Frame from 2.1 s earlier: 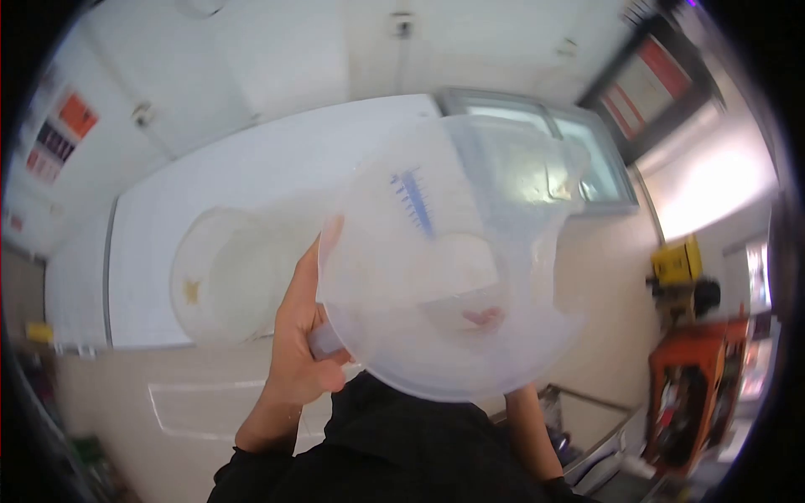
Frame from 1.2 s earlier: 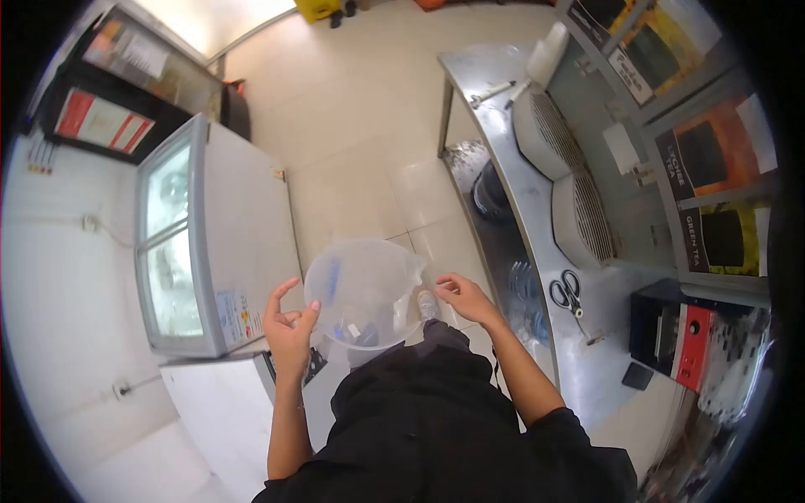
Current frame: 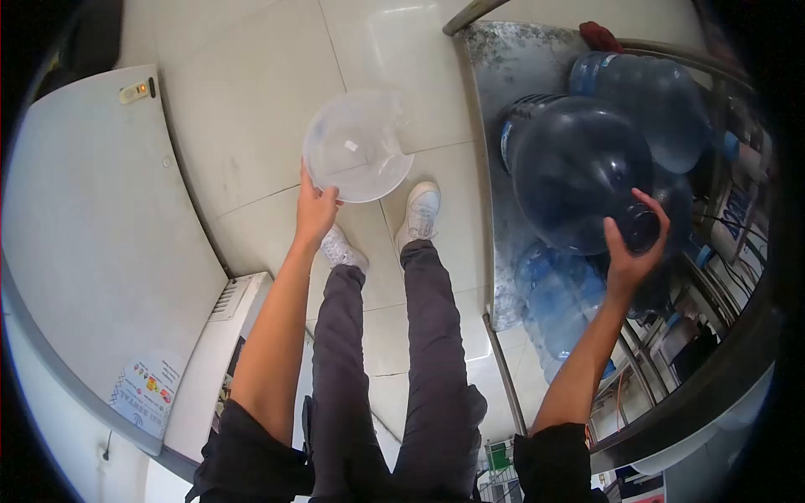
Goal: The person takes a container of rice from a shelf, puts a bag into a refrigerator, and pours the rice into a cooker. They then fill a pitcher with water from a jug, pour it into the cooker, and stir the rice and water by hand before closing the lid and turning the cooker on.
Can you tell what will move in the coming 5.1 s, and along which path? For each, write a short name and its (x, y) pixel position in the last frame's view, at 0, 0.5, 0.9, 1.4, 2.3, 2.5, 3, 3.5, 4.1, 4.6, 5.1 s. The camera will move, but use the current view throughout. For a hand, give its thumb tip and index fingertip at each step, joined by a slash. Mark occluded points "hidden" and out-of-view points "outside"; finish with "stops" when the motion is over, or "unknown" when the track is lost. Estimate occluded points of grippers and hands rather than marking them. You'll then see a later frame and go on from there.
translucent measuring pitcher: (356, 146) (337, 133) (302, 153) (292, 165) (295, 171) stops
large blue water jug: (579, 170) (494, 125) (440, 108) (435, 114) (439, 115) (438, 116) (438, 118) (441, 107) stops
left hand: (334, 190)/(307, 156) (312, 175)/(288, 142) (285, 193)/(260, 161) (284, 201)/(260, 174) (287, 207)/(262, 181) (285, 206)/(264, 180) (283, 206)/(261, 181) stops
right hand: (610, 219)/(642, 198) (419, 140)/(412, 98) (324, 158)/(315, 135) (320, 162)/(319, 146) stops

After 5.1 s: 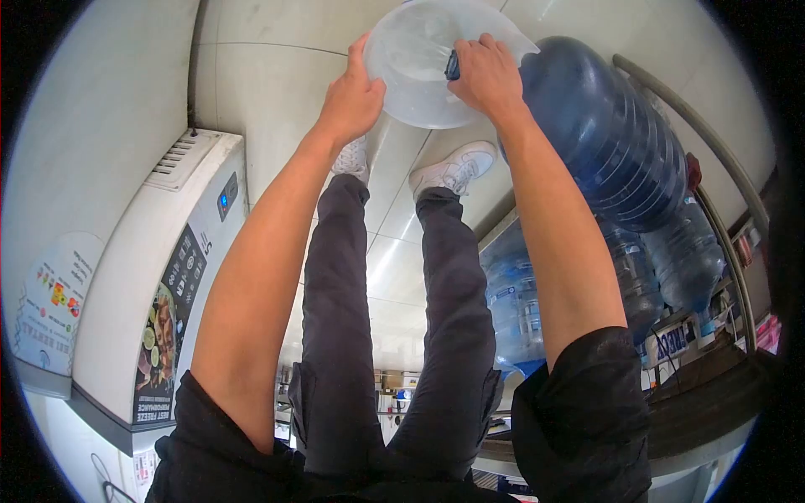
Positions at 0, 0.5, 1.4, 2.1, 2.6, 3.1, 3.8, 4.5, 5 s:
translucent measuring pitcher: (434, 63) (435, 68) (377, 39) (399, 40) (442, 65) (461, 84) (637, 269) outside outside
large blue water jug: (599, 132) (596, 132) (583, 126) (585, 127) (595, 129) (622, 159) (666, 263) (646, 276) (646, 276)
left hand: (377, 80)/(365, 38) (381, 96)/(370, 45) (369, 96)/(357, 42) (377, 87)/(365, 35) (392, 99)/(378, 51) (407, 121)/(390, 66) (560, 364)/(562, 250) outside outside
right hand: (460, 77)/(464, 59) (460, 79)/(464, 60) (451, 80)/(453, 52) (448, 77)/(452, 52) (459, 81)/(466, 59) (513, 147)/(521, 118) (672, 322)/(693, 326) (544, 339)/(554, 308) outside

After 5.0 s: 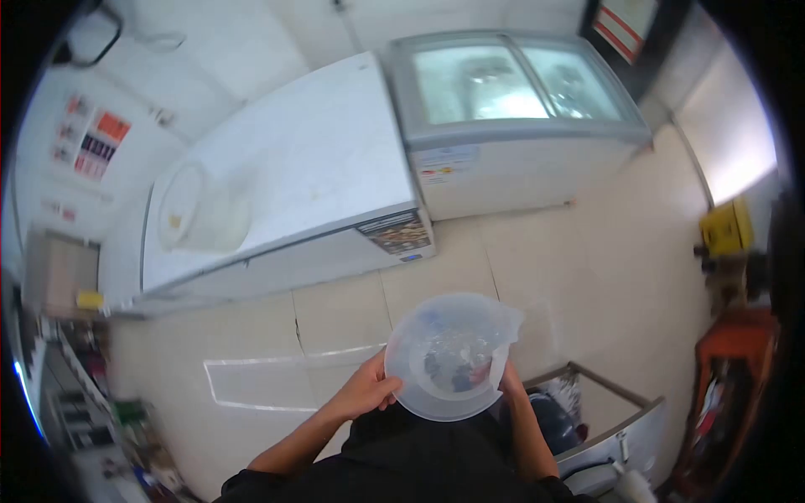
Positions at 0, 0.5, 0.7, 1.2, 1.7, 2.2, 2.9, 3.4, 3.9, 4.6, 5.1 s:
translucent measuring pitcher: (453, 356) (343, 269) (277, 258) (248, 150) (241, 123) (195, 154) (200, 144) (191, 168) (186, 172) (179, 174) (174, 171)
left hand: (401, 385)/(402, 341) (241, 398)/(218, 333) (175, 382)/(163, 310) (144, 251)/(99, 191) (145, 181)/(123, 136) (118, 192)/(136, 175) (139, 202)/(143, 207) (145, 209)/(160, 212) (149, 213)/(166, 215) (150, 218)/(169, 215) (156, 221)/(171, 213)
right hand: (494, 344)/(480, 347) (420, 259)/(422, 262) (386, 228)/(396, 227) (379, 62)/(404, 67) (347, 54)/(371, 60) (255, 139)/(273, 139) (265, 104)/(276, 117) (226, 107)/(239, 124) (204, 106)/(219, 115) (179, 111)/(204, 109) (163, 110)/(183, 102)

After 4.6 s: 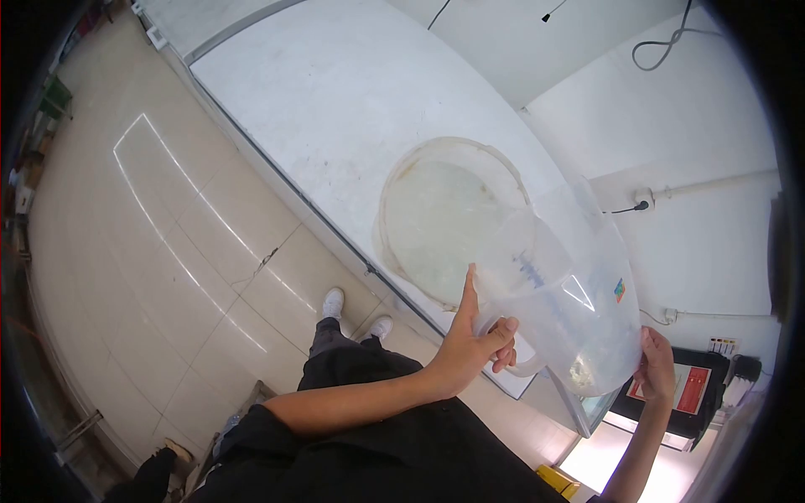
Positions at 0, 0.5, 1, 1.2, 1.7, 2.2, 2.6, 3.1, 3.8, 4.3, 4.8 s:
translucent measuring pitcher: (560, 292) (571, 295) (569, 299) (558, 292) (538, 394) (288, 342) (301, 251) (300, 61) stops
clear plastic bucket: (453, 224) (453, 224) (453, 224) (453, 224) (453, 224) (453, 224) (451, 220) (449, 225) (453, 227) (418, 229) (201, 250)
left hand: (516, 321)/(481, 267) (501, 314)/(486, 273) (502, 318)/(499, 297) (531, 348)/(506, 276) (523, 480)/(531, 459) (291, 347)/(290, 343) (368, 217)/(360, 209) (308, 80)/(287, 81) (375, 158)/(388, 183) (321, 170)/(339, 203) (114, 282)/(129, 290)
right hand: (646, 325)/(631, 332) (661, 321)/(651, 322) (656, 334)/(648, 330) (619, 352)/(605, 345) (525, 360)/(522, 351) (535, 286)/(529, 278) (521, 222)/(521, 226) (519, 214)/(525, 221) (537, 201)/(529, 224) (501, 189)/(495, 213) (225, 152)/(237, 176)

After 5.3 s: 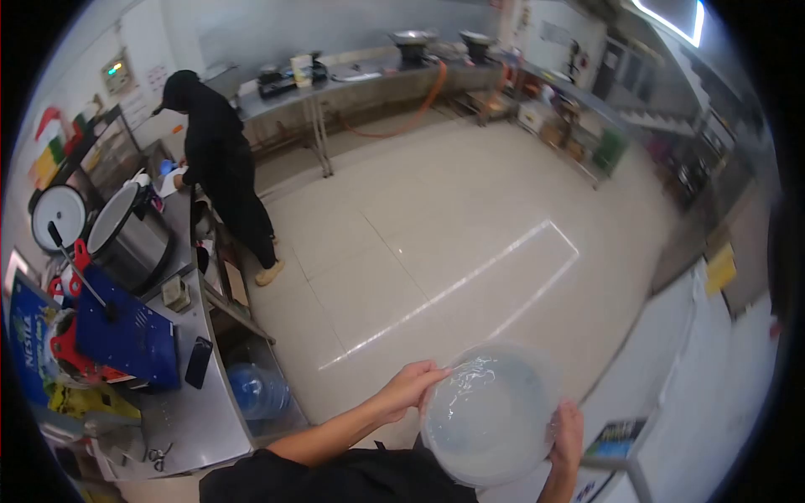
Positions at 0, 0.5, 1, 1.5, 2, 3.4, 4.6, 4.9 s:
clear plastic bucket: (492, 415) (399, 159) (342, 78) (302, 54) (274, 47) (238, 49) stops
left hand: (448, 367)/(439, 383) (349, 143)/(350, 152) (311, 71)/(311, 73) (281, 49)/(281, 51) (254, 45)/(255, 46) (216, 53)/(216, 52) (211, 62)/(212, 60) (208, 67)/(209, 63)
right hand: (563, 400)/(550, 409) (433, 133)/(431, 143) (359, 57)/(358, 65) (306, 39)/(309, 43) (273, 33)/(277, 34) (230, 46)/(235, 43) (224, 54)/(229, 51) (224, 53)/(227, 53)

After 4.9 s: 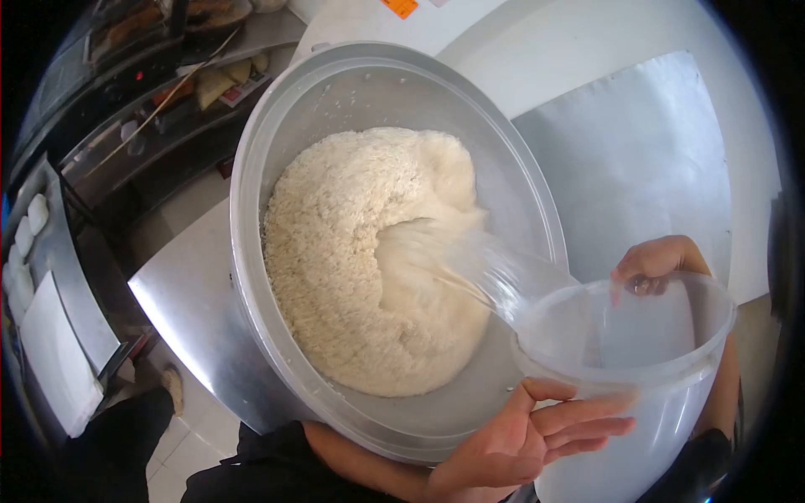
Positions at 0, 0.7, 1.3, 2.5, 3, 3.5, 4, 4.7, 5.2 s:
clear plastic bucket: (625, 381) (620, 354) (603, 440) (441, 458) (439, 452) (438, 446) stops
left hand: (505, 480)/(581, 379) (468, 388)/(542, 351) outside/(630, 457) outside outside unknown
right hand: (622, 285)/(620, 304) (637, 190)/(621, 239) (695, 360)/(677, 366) (497, 502)/(511, 498) outside outside unknown

